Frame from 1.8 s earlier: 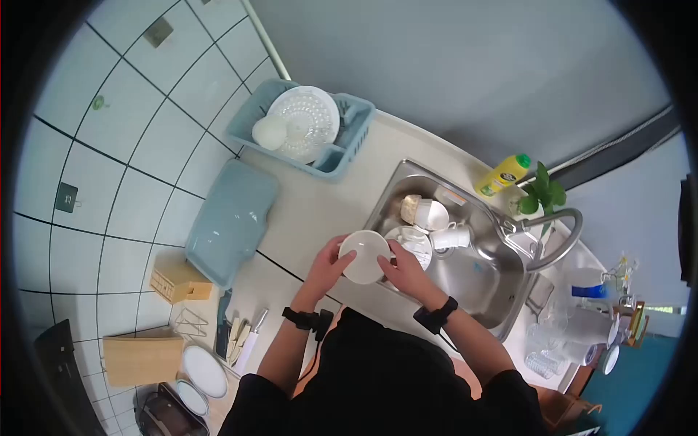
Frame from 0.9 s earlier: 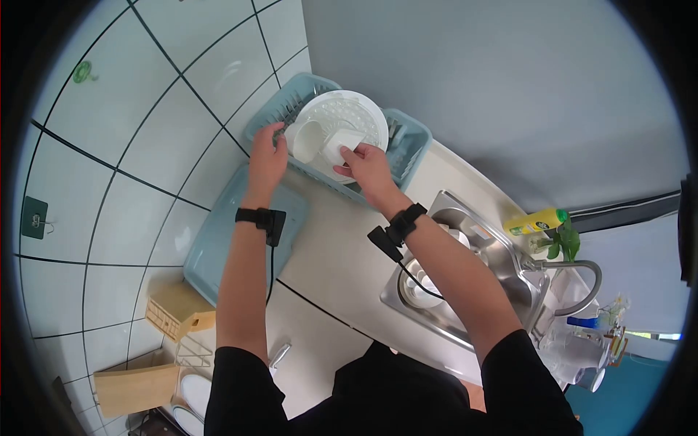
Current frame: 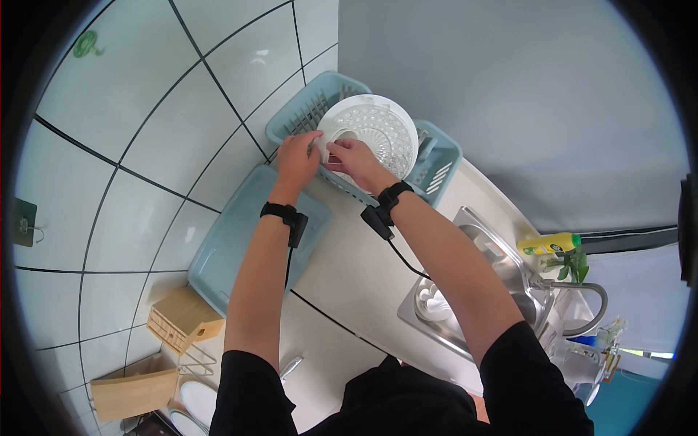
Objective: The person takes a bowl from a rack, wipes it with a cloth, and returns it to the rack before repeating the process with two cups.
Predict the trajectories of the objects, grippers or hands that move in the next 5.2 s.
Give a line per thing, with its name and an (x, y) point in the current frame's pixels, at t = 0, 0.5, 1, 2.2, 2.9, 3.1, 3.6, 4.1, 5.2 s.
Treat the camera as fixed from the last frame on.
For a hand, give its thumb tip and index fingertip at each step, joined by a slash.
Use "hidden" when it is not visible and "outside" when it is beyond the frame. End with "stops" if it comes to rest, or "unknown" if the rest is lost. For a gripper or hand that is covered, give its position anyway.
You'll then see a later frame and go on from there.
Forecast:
white ceramic bowl: (469, 259) (469, 259) (469, 259) (469, 259) (471, 260) (475, 260) (508, 306) (517, 332) (510, 327)
gray dishcloth with dark edging: (545, 339) (545, 339) (545, 339) (545, 339) (545, 339) (545, 339) (545, 339) (545, 339) (512, 345)
left hand: (315, 146)/(320, 133) (375, 224)/(379, 219) (443, 336)/(441, 333) (473, 295)/(471, 286) (464, 275)/(467, 262) (466, 275)/(464, 264) (512, 302)/(502, 298) (522, 322)/(522, 327) (519, 331)/(515, 316)
right hand: (329, 143)/(324, 149) (425, 268)/(419, 268) (487, 359)/(487, 358) (487, 311)/(486, 306) (466, 277)/(465, 273) (478, 273)/(480, 270) (511, 326)/(510, 322) (541, 340)/(556, 333) (510, 355)/(512, 338)

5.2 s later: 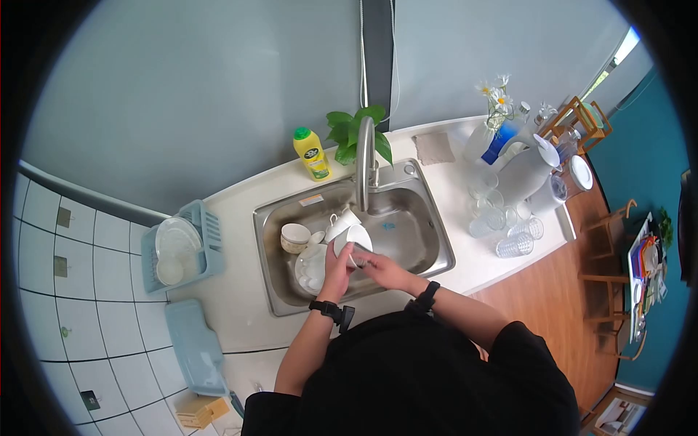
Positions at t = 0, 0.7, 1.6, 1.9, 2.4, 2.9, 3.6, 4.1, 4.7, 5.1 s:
white ceramic bowl: (352, 244) (333, 254) (345, 259) (343, 265) (352, 264) (346, 264) (344, 257) (347, 259) (349, 265) (348, 256)
gray dishcloth with dark edging: (361, 258) (348, 257) (355, 247) (363, 286) (366, 269) (358, 251) (370, 272) (361, 263) (357, 252) (359, 265)
left hand: (346, 244)/(343, 234) (331, 255)/(327, 242) (324, 253)/(344, 248) (322, 255)/(339, 247) (337, 256)/(356, 254) (321, 250)/(345, 246) (339, 262)/(337, 241) (322, 250)/(352, 245) (324, 251)/(350, 248) (338, 253)/(342, 241)
right hand: (365, 268)/(350, 255) (354, 277)/(333, 269) (370, 273)/(348, 268) (356, 284)/(344, 277) (362, 255)/(354, 253) (371, 280)/(352, 274) (358, 271)/(350, 266) (357, 259)/(347, 249) (372, 279)/(356, 272) (364, 280)/(347, 269)

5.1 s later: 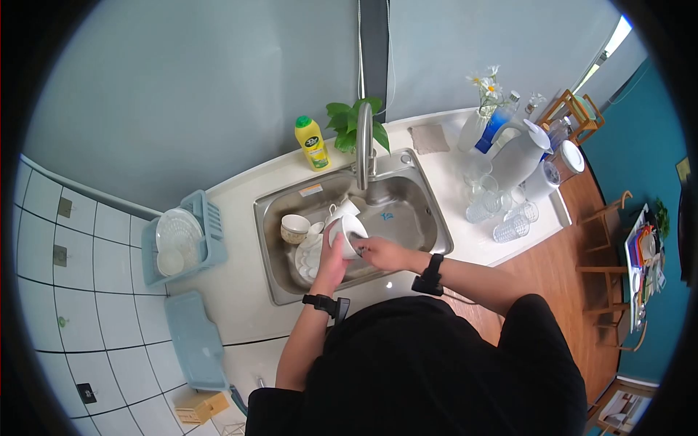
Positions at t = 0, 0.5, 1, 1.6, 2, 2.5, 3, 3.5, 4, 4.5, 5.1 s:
white ceramic bowl: (348, 237) (348, 244) (349, 244) (347, 243) (344, 243) (345, 231) (346, 224) (352, 240) (351, 225) (355, 230) (347, 221)
gray dishcloth with dark edging: (359, 246) (368, 231) (360, 237) (377, 205) (348, 229) (362, 210) (353, 210) (350, 215) (364, 206) (357, 210) (349, 206)
left hand: (338, 234)/(342, 224) (344, 244)/(339, 226) (328, 234)/(351, 231) (325, 238)/(341, 232) (342, 247)/(336, 228) (333, 229)/(331, 217) (341, 231)/(336, 219) (339, 232)/(336, 222) (341, 225)/(338, 215) (345, 224)/(346, 216) (351, 224)/(353, 218)
right hand: (364, 260)/(347, 250) (381, 219)/(378, 217) (369, 262)/(345, 253) (388, 208)/(376, 198) (363, 243)/(339, 230) (373, 229)/(361, 207) (366, 233)/(352, 212) (368, 234)/(353, 213) (372, 224)/(368, 199) (370, 230)/(353, 210) (367, 230)/(358, 202)

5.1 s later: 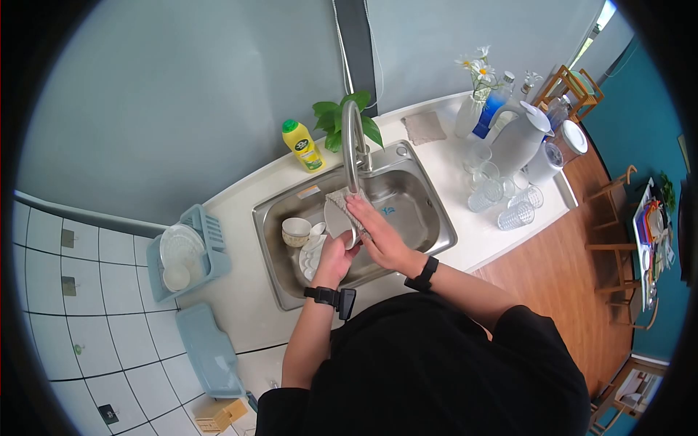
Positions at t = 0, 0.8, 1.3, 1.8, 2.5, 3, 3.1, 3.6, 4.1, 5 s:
white ceramic bowl: (345, 223) (357, 234) (346, 246) (354, 242) (367, 237) (365, 234) (365, 233) (354, 238) (346, 241) (365, 233)
gray dishcloth with dark edging: (342, 211) (350, 208) (346, 226) (357, 217) (346, 232) (384, 252) (383, 251) (352, 212) (355, 228) (399, 238)
left hand: (349, 226)/(350, 219) (360, 244)/(364, 250) (350, 235)/(360, 236) (351, 235)/(355, 241) (366, 254)/(364, 265) (341, 231)/(357, 233) (340, 229)/(357, 228) (334, 225)/(350, 220) (323, 227)/(340, 219) (355, 217)/(359, 216)
right hand: (363, 234)/(350, 207) (364, 217)/(350, 203) (364, 266)/(342, 245) (374, 254)/(355, 232) (377, 217)/(361, 220) (381, 226)/(369, 227) (379, 224)/(367, 222) (369, 222)/(361, 206) (375, 257)/(354, 240) (405, 236)/(395, 225)

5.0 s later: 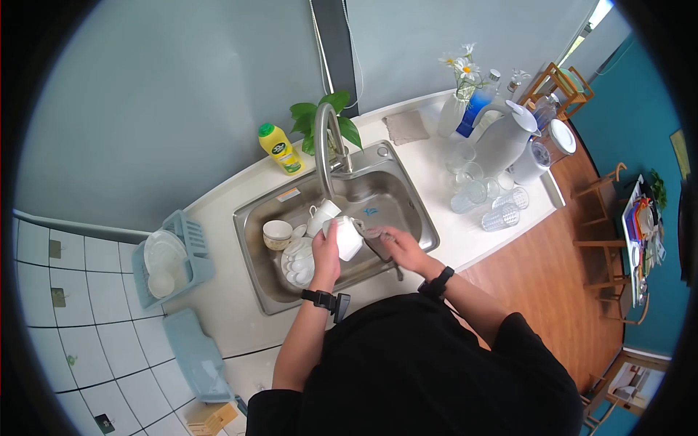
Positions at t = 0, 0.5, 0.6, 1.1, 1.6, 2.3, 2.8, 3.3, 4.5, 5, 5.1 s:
white ceramic bowl: (344, 238) (377, 227) (381, 225) (376, 239) (292, 279) (169, 284) (160, 282) stops
gray dishcloth with dark edging: (378, 243) (427, 186) stops
left hand: (332, 222)/(338, 220) (386, 250)/(378, 243) (386, 249)/(382, 242) (371, 243)/(354, 220) (276, 286)/(276, 283) (156, 300)/(158, 296) (154, 296)/(150, 289) (155, 295)/(149, 289) (302, 279)/(302, 278) (286, 253)/(278, 245) (282, 251)/(274, 241)
right hand: (384, 241)/(374, 229) (439, 190)/(429, 187) (425, 205)/(413, 209) (388, 238)/(381, 228) (302, 286)/(291, 266) (169, 296)/(173, 293) (153, 284)/(156, 285) (153, 288)/(158, 291) (348, 259)/(346, 260) (293, 244)/(290, 241) (285, 242)/(282, 236)

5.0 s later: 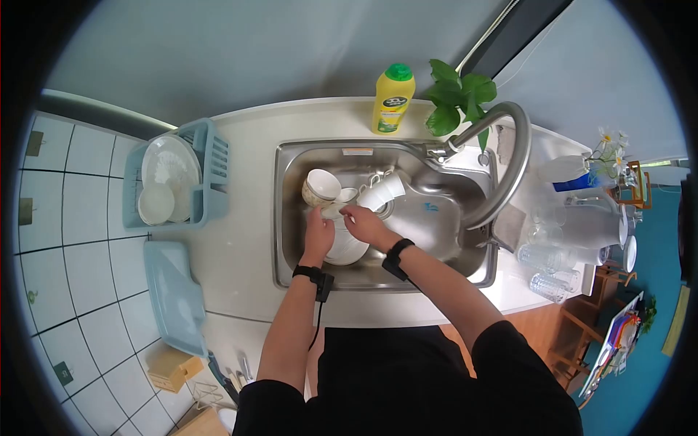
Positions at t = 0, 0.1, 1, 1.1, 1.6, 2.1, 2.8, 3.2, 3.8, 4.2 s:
small white cup-like bowl: (323, 184) (323, 184) (339, 186) (346, 203) (419, 250) (432, 257) (417, 249) (399, 245) (400, 250) (402, 259)
gray dishcloth with dark edging: (507, 227) (507, 227) (507, 227) (507, 227) (507, 227) (507, 224) (423, 275) (414, 262) (395, 275) (411, 272)
left hand: (329, 221)/(321, 206) (325, 216)/(317, 199) (327, 203)/(325, 198) (330, 203)/(339, 198) (411, 234)/(431, 236) (426, 242)/(440, 242) (410, 235)/(425, 239) (408, 243)/(403, 228) (384, 236)/(400, 233) (393, 238)/(408, 243)
right hand: (345, 218)/(342, 211) (335, 209)/(332, 200) (349, 202)/(348, 196) (361, 221)/(358, 212) (469, 262)/(472, 247) (494, 248)/(510, 220) (429, 291)/(421, 269) (410, 275)/(402, 261) (410, 294)/(397, 280) (423, 282)/(405, 267)

